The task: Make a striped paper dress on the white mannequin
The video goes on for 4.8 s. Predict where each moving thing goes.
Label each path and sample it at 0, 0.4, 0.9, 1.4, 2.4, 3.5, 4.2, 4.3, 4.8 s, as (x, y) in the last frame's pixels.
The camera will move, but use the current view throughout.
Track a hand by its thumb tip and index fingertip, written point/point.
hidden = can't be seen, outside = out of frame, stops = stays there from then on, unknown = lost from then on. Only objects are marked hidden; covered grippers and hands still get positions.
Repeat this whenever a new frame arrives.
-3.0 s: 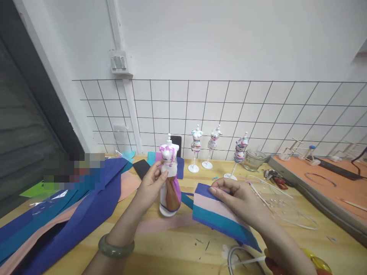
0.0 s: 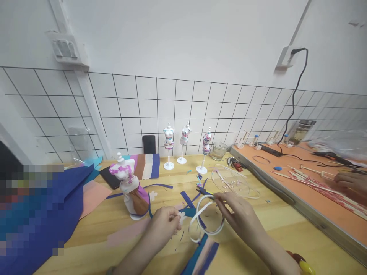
thin roll of double-sided tape: (210, 215) (207, 203) (205, 206) (212, 210) (212, 208) (212, 234) (209, 231) (207, 231) (202, 229)
left hand: (185, 215)/(182, 223) (190, 220)/(185, 203) (196, 219)/(193, 235) (190, 223)/(186, 231) (200, 227)/(195, 233) (197, 222)/(193, 225) (194, 217)/(192, 225) (193, 216)/(192, 225) (184, 206)/(182, 212)
right hand: (218, 201)/(213, 200) (216, 194)/(211, 191) (215, 196)/(209, 194) (217, 196)/(213, 193) (217, 196)/(212, 195) (201, 224)/(198, 228) (201, 228)/(194, 203) (199, 228)/(192, 205) (196, 224)/(192, 208)

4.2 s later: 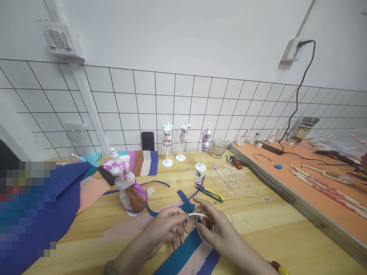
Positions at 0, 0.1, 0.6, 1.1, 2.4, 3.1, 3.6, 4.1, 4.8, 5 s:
thin roll of double-sided tape: (205, 229) (203, 229) (199, 226) (203, 231) (203, 234) (203, 233) (203, 232) (204, 235) stops
yellow and black snips: (209, 193) (209, 193) (209, 193) (209, 193) (211, 188) (227, 187) (233, 182) (208, 196) (199, 206) (205, 197)
left hand: (191, 215)/(188, 223) (190, 214)/(188, 223) (180, 203)/(179, 210) (195, 218)/(192, 221) (191, 220)/(187, 221) (185, 211)/(182, 213) (189, 214)/(185, 215) (197, 224)/(194, 227) stops
right hand: (198, 225)/(191, 201) (196, 226)/(189, 203) (193, 222)/(189, 205) (188, 220)/(190, 206) (216, 193)/(212, 185) (226, 182)/(223, 187) (232, 179)/(229, 185) (210, 196)/(210, 207) (203, 208)/(199, 214) (209, 199)/(203, 204)

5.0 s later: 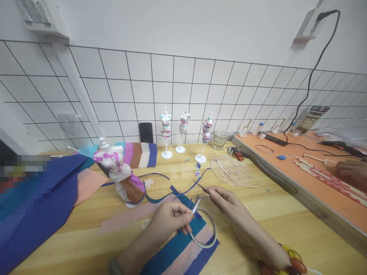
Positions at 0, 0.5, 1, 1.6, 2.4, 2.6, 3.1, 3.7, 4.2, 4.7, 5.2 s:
yellow and black snips: (205, 190) (201, 205) (200, 204) (200, 205) (198, 204) (199, 198) (219, 184) (251, 170) (207, 184) (211, 188) (211, 188)
left hand: (196, 214)/(193, 219) (187, 202)/(183, 205) (189, 205)/(184, 204) (191, 206)/(186, 206) (191, 206)/(186, 209) (191, 206)/(186, 208) (189, 205)/(190, 204) (197, 221)/(197, 217) (200, 232)/(202, 225) (199, 223)/(191, 215) (198, 218)/(189, 209)
right hand: (208, 191)/(202, 195) (201, 207)/(202, 215) (199, 209)/(198, 211) (199, 209)/(199, 211) (199, 207)/(201, 215) (203, 198)/(204, 207) (219, 187)/(221, 190) (246, 171)/(245, 164) (215, 191)/(207, 182) (196, 214)/(199, 226) (197, 211)/(202, 221)

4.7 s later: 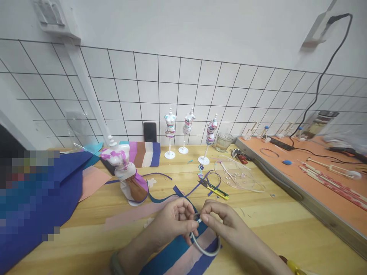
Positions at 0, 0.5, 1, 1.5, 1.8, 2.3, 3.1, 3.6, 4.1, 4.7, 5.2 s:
white mannequin with striped paper skirt: (127, 173) (127, 173) (127, 173) (127, 173) (127, 173) (127, 173) (127, 173) (127, 173) (126, 176) (138, 180) (137, 175)
thin roll of double-sided tape: (205, 235) (205, 234) (200, 233) (199, 224) (200, 222) (199, 217) (199, 231) (204, 240) (185, 235) (177, 214) (176, 215)
left hand: (203, 225)/(194, 217) (201, 219)/(192, 211) (186, 198)/(181, 196) (202, 214)/(198, 217) (201, 215)/(202, 215) (200, 209)/(196, 215) (189, 212)/(184, 217) (176, 213)/(171, 233) (119, 187)/(120, 178) (139, 173)/(137, 163) (141, 168)/(140, 155)
right hand: (200, 216)/(203, 228) (201, 212)/(205, 223) (208, 203)/(210, 216) (206, 205)/(208, 218) (201, 211)/(197, 217) (190, 228)/(192, 248) (190, 217)/(184, 212) (185, 213)/(189, 222) (163, 207)/(168, 215) (163, 201)/(166, 208) (165, 203)/(168, 209)

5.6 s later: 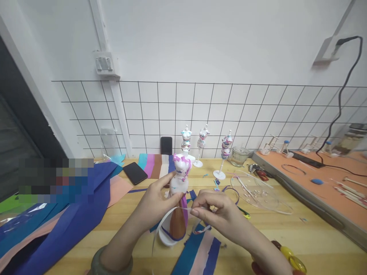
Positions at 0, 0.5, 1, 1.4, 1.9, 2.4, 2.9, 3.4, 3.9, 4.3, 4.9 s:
white mannequin with striped paper skirt: (178, 197) (183, 205) (186, 209) (187, 209) (187, 208) (188, 207) (185, 205) (184, 208) (186, 207) (188, 210) (190, 212)
thin roll of double-sided tape: (203, 228) (204, 221) (206, 220) (206, 222) (206, 223) (209, 223) (209, 223) (216, 225) (220, 226) (211, 234) (209, 242)
left hand: (182, 191)/(185, 174) (189, 199)/(187, 172) (191, 202)/(182, 168) (193, 199)/(182, 170) (194, 198)/(195, 177) (194, 197)/(198, 183) (189, 190)/(192, 177) (188, 190)/(192, 177) (189, 191)/(193, 179) (190, 196)/(199, 188) (188, 195)/(191, 184)
right hand: (191, 209)/(194, 217) (194, 198)/(198, 206) (193, 195)/(199, 204) (193, 194)/(200, 203) (193, 194)/(200, 202) (194, 193)/(200, 202) (196, 192)/(199, 204) (197, 194)/(199, 204) (197, 197)/(193, 197) (196, 208)/(195, 200) (198, 213)/(193, 207)

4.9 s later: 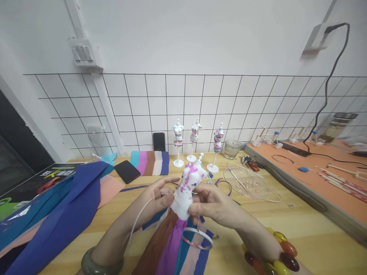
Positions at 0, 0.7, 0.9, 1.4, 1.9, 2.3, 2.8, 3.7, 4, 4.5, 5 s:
white mannequin with striped paper skirt: (179, 209) (183, 187) (182, 185) (177, 187) (174, 182) (166, 181) (162, 180) (169, 188) (171, 188) (175, 197) (180, 203)
thin roll of double-sided tape: (197, 238) (195, 230) (196, 228) (196, 228) (193, 227) (182, 227) (194, 223) (198, 211) (204, 213) (208, 215) (207, 220)
left hand: (176, 192)/(181, 180) (192, 217)/(181, 214) (185, 204)/(178, 187) (175, 193)/(176, 166) (170, 186)/(178, 166) (163, 185)/(169, 161) (160, 185)/(157, 155) (170, 183)/(155, 158) (173, 184)/(155, 158) (176, 188)/(166, 163) (178, 192)/(177, 170)
right hand: (187, 209)/(183, 204) (186, 188)/(190, 185) (187, 185)/(190, 183) (186, 186)/(186, 186) (183, 189)/(179, 177) (177, 202)/(175, 205) (180, 202)/(181, 208) (188, 192)/(185, 196) (189, 192)/(181, 184) (193, 195)/(184, 189) (198, 207)/(189, 189)

